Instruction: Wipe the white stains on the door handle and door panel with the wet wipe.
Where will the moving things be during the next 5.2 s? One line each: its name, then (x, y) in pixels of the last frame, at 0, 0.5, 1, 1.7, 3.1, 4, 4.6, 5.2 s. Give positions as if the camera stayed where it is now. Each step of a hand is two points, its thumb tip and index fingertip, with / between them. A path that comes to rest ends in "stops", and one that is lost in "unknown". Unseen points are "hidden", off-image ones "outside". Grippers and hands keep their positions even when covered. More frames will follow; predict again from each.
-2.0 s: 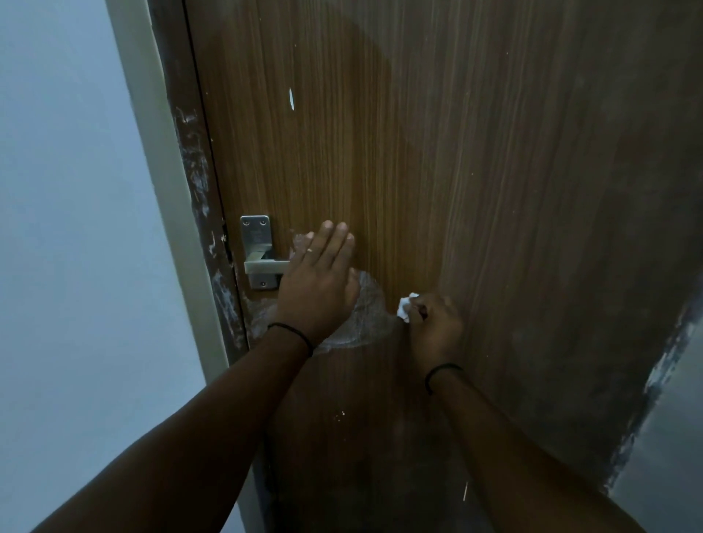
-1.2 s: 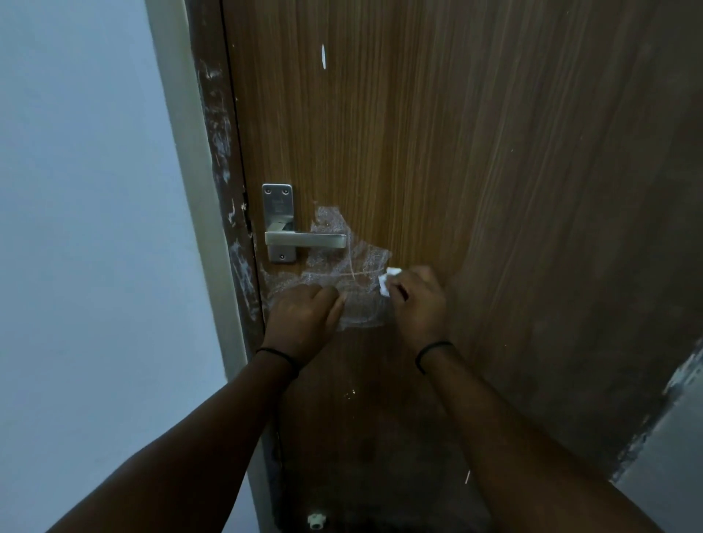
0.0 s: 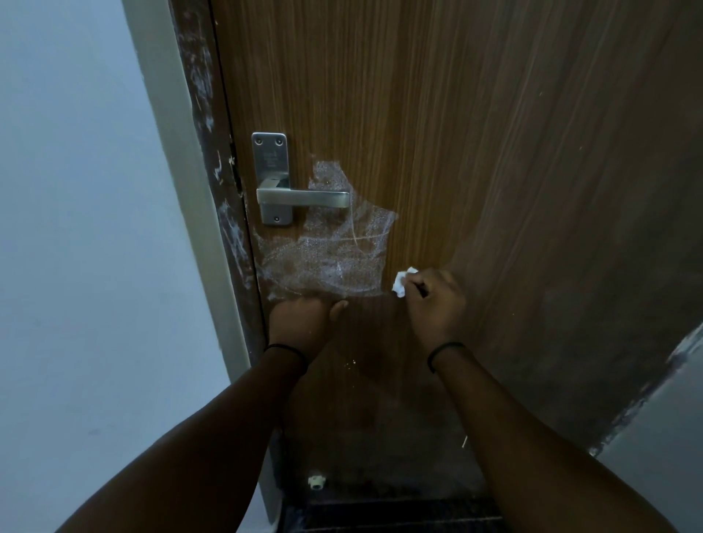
white wet wipe: (403, 281) (405, 273) (382, 270) (383, 275) (361, 279) (387, 241) (385, 214) (355, 221)
left hand: (342, 297)/(331, 307) (347, 298)/(334, 306) (376, 289)/(381, 265) (366, 302)/(379, 275) (362, 285)/(359, 285) (381, 242)/(376, 247) (380, 220)/(382, 229) (353, 226)/(355, 236)
right hand: (410, 283)/(406, 289) (410, 277)/(408, 277) (403, 269)/(391, 268) (377, 147)/(375, 98) (384, 143)/(381, 96) (403, 135)/(390, 92) stops

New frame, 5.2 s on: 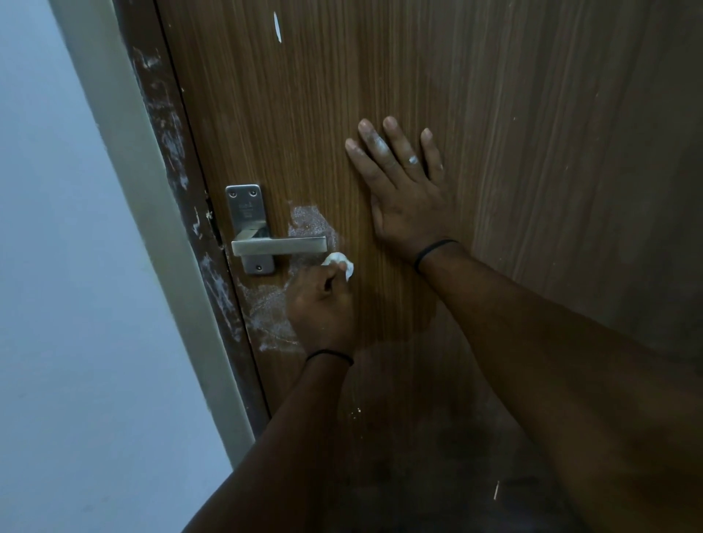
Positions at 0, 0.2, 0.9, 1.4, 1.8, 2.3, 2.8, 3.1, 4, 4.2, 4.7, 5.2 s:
white wet wipe: (339, 263) (339, 255) (339, 263) (334, 247) (344, 241) (333, 236) (323, 211) (299, 208) (304, 230) (324, 234) (310, 258) (293, 267)
left hand: (338, 268)/(341, 278) (337, 260)/(339, 270) (337, 271)/(340, 277) (330, 258)/(329, 255) (375, 285)/(343, 251) (363, 278)/(325, 243) (361, 255)/(322, 218) (341, 246)/(297, 217) (339, 273)/(304, 244) (355, 277)/(323, 243) (340, 293)/(309, 259) (327, 302)/(292, 272)

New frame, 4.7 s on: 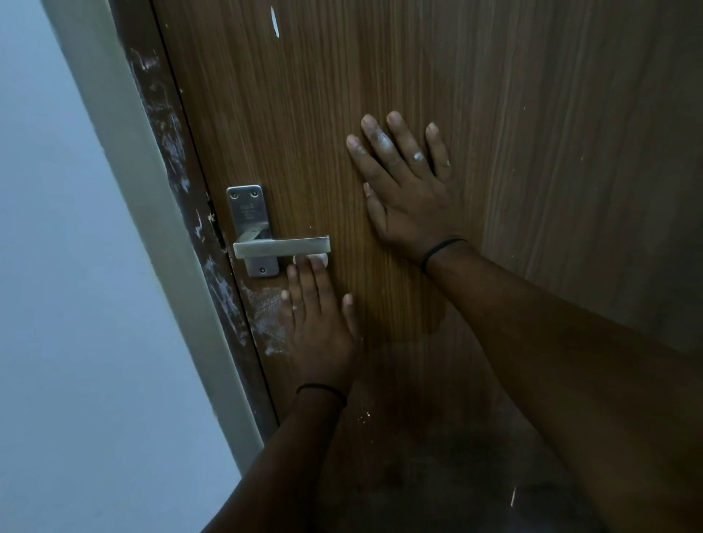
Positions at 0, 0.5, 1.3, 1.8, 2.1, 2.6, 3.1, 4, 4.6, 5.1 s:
white wet wipe: (314, 259) (297, 269) (304, 280) (299, 301) (325, 298) (325, 298) (338, 304) (333, 297) (326, 341) (318, 339)
left hand: (345, 295)/(313, 260) (332, 304)/(296, 274) (333, 321)/(304, 285) (321, 341)/(297, 306) (339, 343)/(321, 304) (333, 342)/(320, 304) (352, 347)/(333, 310) (344, 341)/(327, 303) (338, 384)/(323, 345) (330, 381)/(315, 344)
right hand: (373, 174)/(363, 130) (373, 176)/(363, 132) (350, 272)/(351, 228) (353, 269)/(351, 229) (361, 273)/(355, 232) stops

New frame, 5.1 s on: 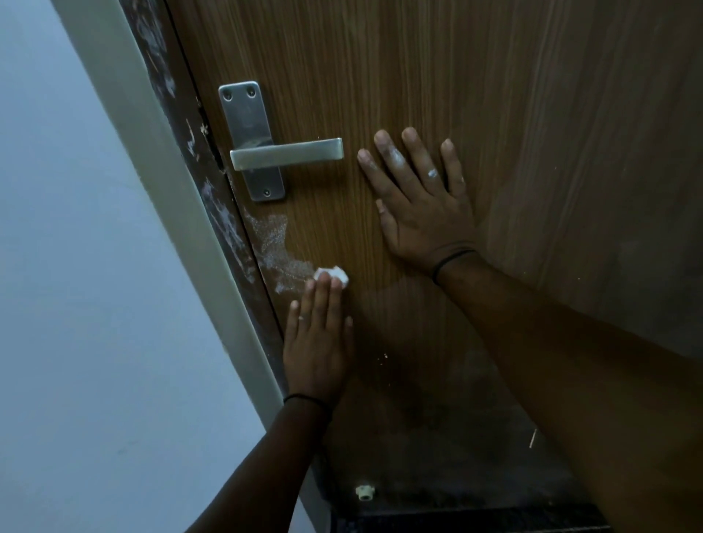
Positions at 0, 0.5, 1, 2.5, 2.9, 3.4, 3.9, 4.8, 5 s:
white wet wipe: (332, 276) (294, 257) (253, 224) (324, 261) (281, 276) (300, 196) (374, 247) (382, 269) (484, 197)
left hand: (346, 319)/(328, 280) (323, 299)/(290, 262) (298, 261)/(255, 233) (356, 302)/(324, 268) (322, 304)/(281, 280) (333, 243)/(298, 206) (368, 297)/(369, 251) (324, 278)/(332, 244) (343, 273)/(353, 254)
right hand: (383, 191)/(374, 146) (384, 191)/(374, 145) (383, 193)/(374, 145) (384, 193)/(374, 144) (385, 193)/(376, 146) (384, 193)/(376, 146) (386, 194)/(374, 152) (389, 269)/(388, 270) (497, 204)/(484, 207)

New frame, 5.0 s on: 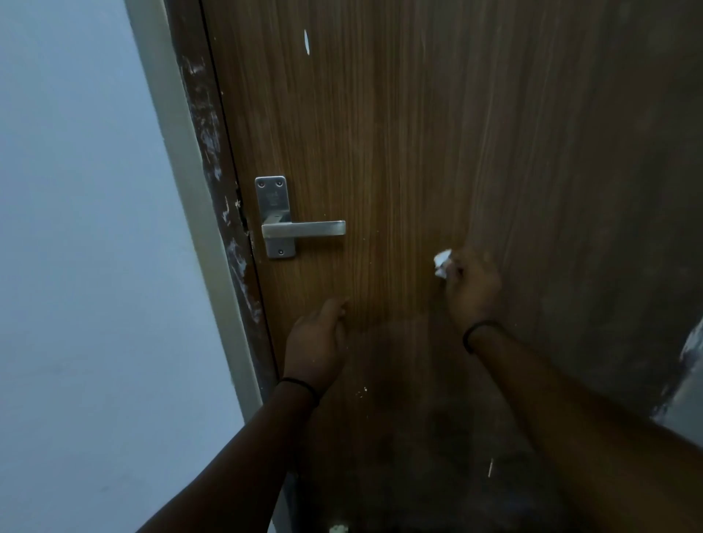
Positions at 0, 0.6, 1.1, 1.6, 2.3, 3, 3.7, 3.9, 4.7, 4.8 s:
white wet wipe: (443, 263) (343, 323) (397, 304) (257, 302) (241, 296) (232, 265) (223, 229) (216, 207) (201, 131) (197, 144)
left hand: (337, 317)/(345, 302) (311, 317)/(315, 319) (286, 336)/(289, 342) (270, 365)/(273, 361) (278, 338)/(239, 311) (277, 325)/(235, 299) (272, 316)/(230, 283) (275, 313)/(227, 278) (255, 261)/(217, 215) (246, 256)/(215, 208)
right hand: (452, 268)/(443, 270) (347, 323)/(348, 325) (402, 307)/(398, 308) (264, 307)/(257, 302) (252, 308)/(249, 308) (235, 261)/(227, 258) (233, 245)/(225, 240) (242, 208)/(231, 207) (235, 136)/(222, 149) (230, 153)/(216, 164)

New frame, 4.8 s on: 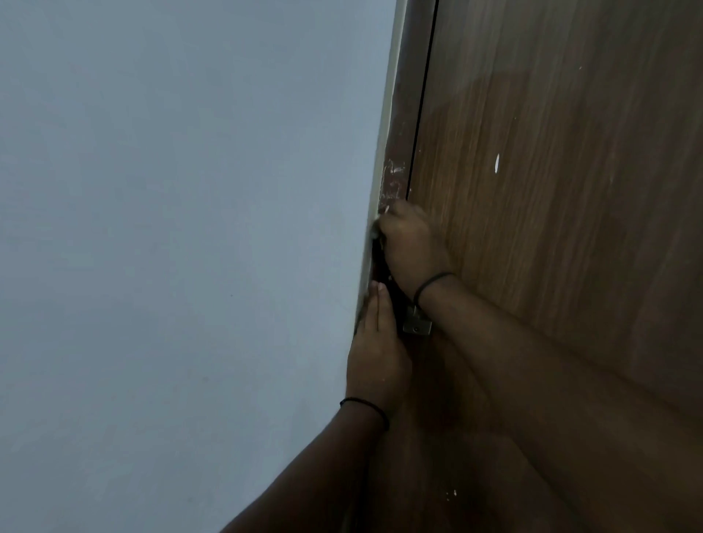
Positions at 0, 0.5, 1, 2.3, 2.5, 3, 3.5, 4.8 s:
white wet wipe: (378, 225) (386, 215) (398, 191) (391, 281) (395, 293) (397, 312) (403, 333) (429, 326)
left hand: (392, 329)/(380, 282) (407, 313)/(384, 265) (418, 314)/(390, 267) (400, 323)/(383, 283) (416, 334)/(398, 290) (411, 360)/(396, 315) (428, 340)/(413, 331) (396, 347)/(408, 338)
right hand: (402, 238)/(388, 244) (403, 219)/(394, 229) (410, 187)/(404, 196) (394, 290)/(394, 297) (402, 287)/(396, 273) (477, 280)/(467, 279) (482, 296)/(472, 297) (435, 339)/(435, 335)

